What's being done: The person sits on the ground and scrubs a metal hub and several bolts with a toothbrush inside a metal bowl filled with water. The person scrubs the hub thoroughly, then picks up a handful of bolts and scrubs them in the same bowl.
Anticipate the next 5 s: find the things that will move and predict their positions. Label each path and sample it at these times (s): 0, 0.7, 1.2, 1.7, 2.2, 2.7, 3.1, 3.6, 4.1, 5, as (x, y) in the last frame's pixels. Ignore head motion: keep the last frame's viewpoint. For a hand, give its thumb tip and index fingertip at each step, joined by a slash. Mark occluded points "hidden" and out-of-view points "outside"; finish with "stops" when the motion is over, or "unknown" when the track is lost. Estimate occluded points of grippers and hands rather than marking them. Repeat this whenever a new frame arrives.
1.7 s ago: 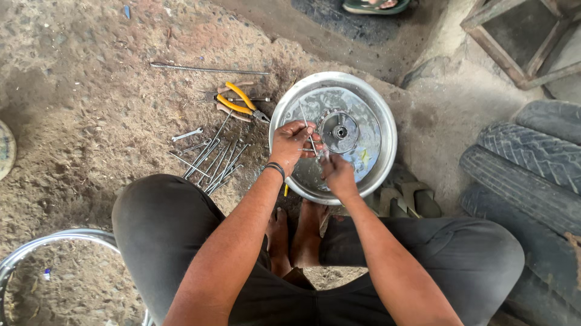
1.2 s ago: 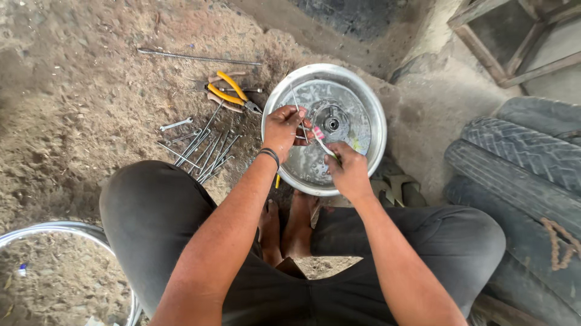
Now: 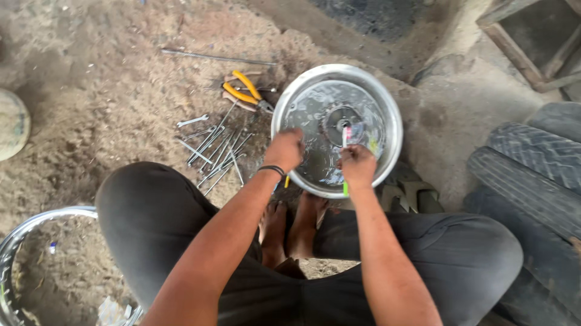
green and white toothbrush: (345, 158) (339, 142) (355, 151) (335, 155) (302, 208) (302, 203) (302, 200) (272, 209) (369, 151) (346, 165)
thin metal spoke bolt: hidden hidden (319, 150) (319, 138) (307, 116) (316, 114) (309, 121) (297, 128) (314, 151) (308, 158)
left hand: (299, 143)/(299, 137) (314, 159)/(312, 158) (301, 156)/(297, 155) (319, 129)/(318, 132) (312, 119)/(309, 120) (321, 117)/(316, 119) (314, 119)/(313, 121) (302, 121)/(309, 112) (311, 151)/(321, 141) (308, 161)/(328, 143)
right hand: (345, 149)/(344, 151) (338, 143)/(338, 142) (346, 145)/(348, 145) (331, 147)/(326, 149) (267, 206)/(267, 187) (264, 188)/(273, 175) (266, 183)/(275, 177) (268, 215)/(276, 212) (368, 155)/(363, 145) (349, 166)/(353, 162)

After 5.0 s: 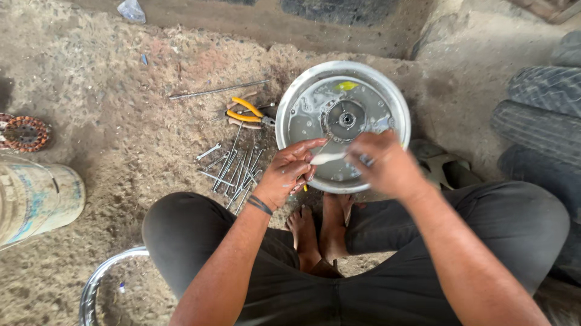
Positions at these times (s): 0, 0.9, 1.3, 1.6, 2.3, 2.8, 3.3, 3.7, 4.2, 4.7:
green and white toothbrush: (350, 156) (365, 135) (353, 148) (346, 157) (373, 134) (369, 134) (370, 132) (348, 154) stops
thin metal spoke bolt: (310, 161) (314, 159) (309, 157) (311, 154) (319, 155) (317, 152) (315, 150) (312, 142) (311, 143) (315, 140)
left hand: (311, 165)/(326, 140) (309, 162)/(323, 137) (305, 163)/(322, 133) (308, 161)/(324, 134) (311, 161)/(327, 150) (312, 157)/(319, 163) (307, 155)/(314, 163) (312, 154)/(315, 153) (310, 152)/(310, 151) (312, 151)/(309, 152)
right hand: (354, 156)/(356, 151) (357, 146)/(359, 139) (356, 153)/(355, 145) (350, 159)/(352, 152) (376, 135)/(379, 130) (367, 141)/(367, 136) (359, 141)/(361, 137) (348, 155)/(349, 151) (345, 158)/(348, 152) (338, 159)/(339, 150)

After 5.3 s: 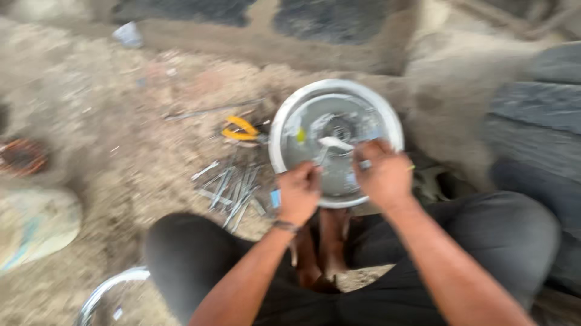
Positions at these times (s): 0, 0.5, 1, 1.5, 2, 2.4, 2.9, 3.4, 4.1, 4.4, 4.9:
green and white toothbrush: (358, 149) (367, 146) (362, 149) (365, 149) (356, 161) (375, 144) (377, 142) (373, 145) (360, 150) (352, 162) (346, 170)
left hand: (317, 170)/(314, 174) (324, 169)/(321, 171) (322, 168)/(322, 169) (323, 165)/(322, 170) (321, 166)/(325, 170) (323, 167)/(323, 175) (323, 168)/(322, 175) (322, 165)/(326, 173) (318, 161)/(323, 171) (319, 165)/(324, 170) (317, 164)/(316, 164)
right hand: (347, 169)/(347, 161) (358, 157)/(361, 153) (357, 159)/(358, 157) (363, 149)/(368, 147) (356, 162)/(358, 160) (368, 148)/(372, 146) (371, 146)/(374, 146) (368, 149)/(371, 147) (351, 158)/(356, 158) (355, 161)/(358, 158) (351, 172)/(353, 167)

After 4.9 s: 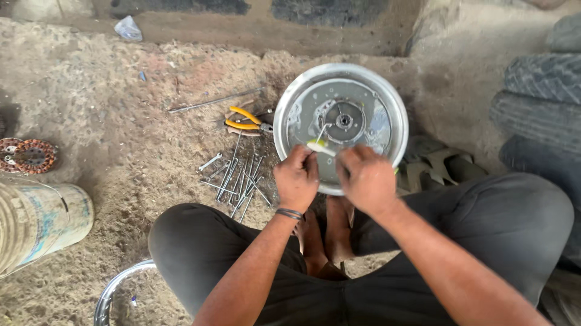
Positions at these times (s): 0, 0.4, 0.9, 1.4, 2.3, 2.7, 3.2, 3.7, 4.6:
green and white toothbrush: (343, 158) (355, 144) (348, 147) (343, 150) (344, 152) (373, 126) (370, 130) (367, 134) (350, 160)
thin metal spoke bolt: (316, 143) (314, 152) (322, 157) (305, 137) (322, 132) (323, 137) (322, 140) (322, 140) (334, 131)
right hand: (348, 159)/(350, 154) (350, 148)/(353, 146) (341, 151)/(343, 141) (334, 155)/(340, 157) (348, 151)/(350, 149) (362, 134)/(364, 133) (360, 140)/(360, 138) (360, 141)/(361, 139) (343, 160)/(344, 157)

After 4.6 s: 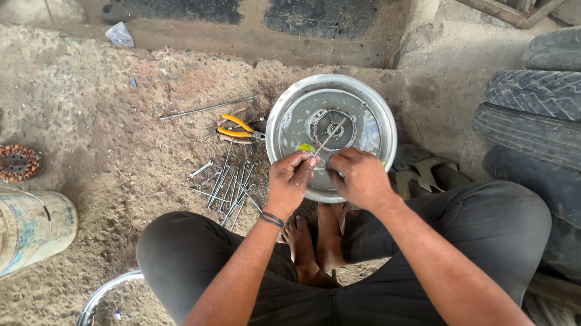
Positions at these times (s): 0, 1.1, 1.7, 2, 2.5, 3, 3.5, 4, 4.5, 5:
green and white toothbrush: (343, 167) (376, 133) (370, 134) (363, 142) (375, 131) (366, 137) (348, 156) (360, 141) (379, 134) (362, 141)
thin metal spoke bolt: (328, 139) (325, 145) (323, 147) (329, 139) (327, 145) (331, 140) (326, 137) (322, 145) (329, 149) (319, 147)
left hand: (315, 161)/(318, 159) (312, 161)/(313, 159) (314, 160)/(321, 162) (315, 160)/(322, 163) (314, 160)/(321, 167) (317, 161)/(321, 166) (313, 159)/(312, 164) (309, 160)/(315, 164) (313, 165)/(321, 170) (305, 162)/(315, 168)
right hand: (337, 167)/(338, 164) (365, 142)/(367, 140) (367, 135)/(373, 136) (365, 138)/(369, 137) (369, 137)/(373, 135) (361, 145)/(365, 143) (353, 152)/(356, 152) (362, 141)/(365, 141) (371, 141)/(374, 135) (351, 149)/(356, 146)

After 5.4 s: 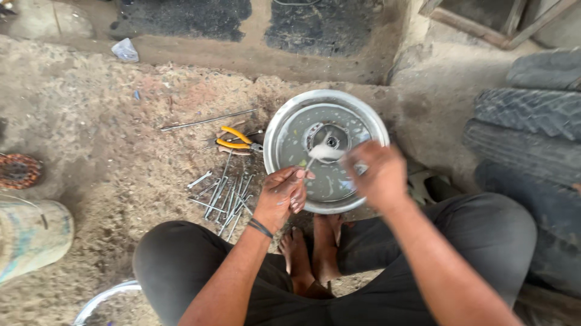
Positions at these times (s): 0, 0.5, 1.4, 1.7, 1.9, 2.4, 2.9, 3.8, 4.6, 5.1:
green and white toothbrush: (350, 158) (361, 144) (343, 164) (342, 164) (359, 146) (358, 152) (338, 170) (350, 161) (337, 173) (352, 154)
thin metal spoke bolt: (312, 160) (314, 159) (314, 156) (315, 152) (316, 160) (317, 164) (312, 152) (300, 168) (311, 157) (315, 167)
left hand: (301, 171)/(310, 177) (305, 174)/(308, 172) (302, 170)/(302, 167) (303, 169)/(311, 176) (305, 172)/(313, 179) (306, 174)/(315, 185) (309, 175)/(310, 185) (294, 167)/(295, 165) (310, 175)/(309, 183) (312, 182)/(313, 188)
right hand: (348, 155)/(354, 156) (353, 152)/(359, 152) (345, 163)/(348, 159) (343, 161)/(348, 158) (354, 153)/(360, 152) (349, 158)/(354, 158) (337, 171)/(340, 171) (335, 172)/(332, 170) (339, 171)/(339, 169) (345, 160)/(348, 151)

